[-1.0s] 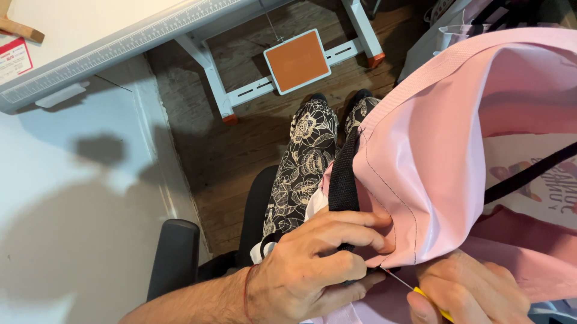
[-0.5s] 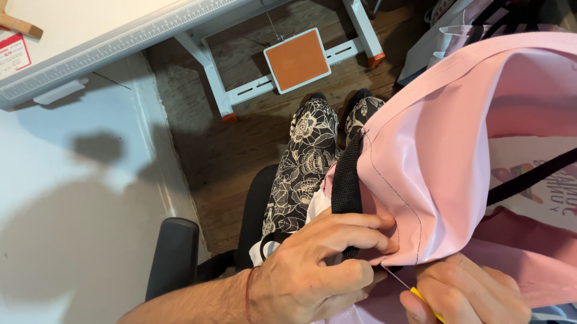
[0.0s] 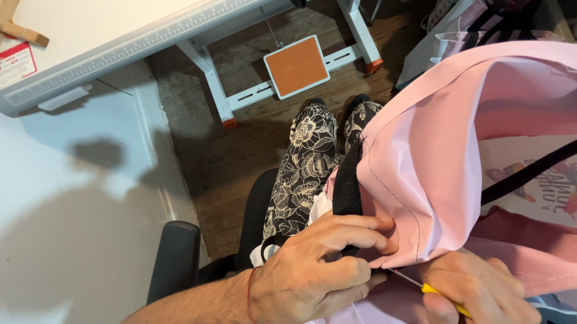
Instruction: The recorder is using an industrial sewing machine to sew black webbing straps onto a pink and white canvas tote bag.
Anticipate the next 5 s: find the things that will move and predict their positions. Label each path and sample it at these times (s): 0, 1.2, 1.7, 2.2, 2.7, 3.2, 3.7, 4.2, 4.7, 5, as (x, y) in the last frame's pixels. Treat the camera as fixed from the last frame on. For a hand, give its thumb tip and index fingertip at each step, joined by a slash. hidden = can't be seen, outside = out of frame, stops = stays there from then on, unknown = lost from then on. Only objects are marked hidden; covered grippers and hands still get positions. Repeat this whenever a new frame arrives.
pink and white tote bag with black straps: (460, 169) (456, 179) (454, 179) (452, 178) (453, 184) (454, 187) (445, 180) (450, 181) (439, 179) (442, 175)
yellow-handled seam ripper: (427, 288) (413, 283) (401, 285) (407, 261) (406, 277) (395, 265) (399, 260) (387, 264) (380, 237) (416, 255)
left hand: (370, 291)/(357, 282) (359, 272)/(330, 273) (347, 295)/(329, 288) (341, 279)/(329, 285) (347, 278)/(320, 291) (347, 292)/(341, 298) (340, 285)/(317, 292) (339, 283)/(337, 292) (347, 299)/(343, 294) (347, 283)/(356, 261)
right hand: (420, 285)/(434, 274) (405, 287)/(422, 275) (392, 281)/(410, 269) (396, 269)/(410, 254) (398, 286)/(413, 266) (386, 273)/(401, 254) (395, 277)/(407, 257) (379, 270)/(391, 255) (379, 247)/(389, 236) (414, 270)/(424, 251)

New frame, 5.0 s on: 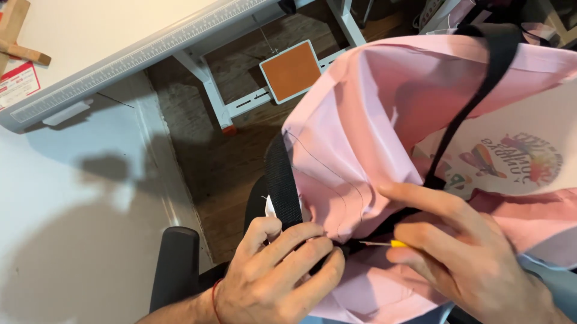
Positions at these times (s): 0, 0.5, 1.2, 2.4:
pink and white tote bag with black straps: (417, 162) (396, 156) (381, 152) (386, 145)
yellow-handled seam ripper: (397, 244) (375, 248) (361, 246) (372, 235)
left hand: (325, 277)/(333, 255) (317, 265)/(320, 271) (309, 267)/(304, 273) (304, 235)/(302, 224)
right hand: (395, 259)/(404, 240) (375, 259)/(383, 232) (366, 264)/(370, 238) (376, 239)/(382, 229)

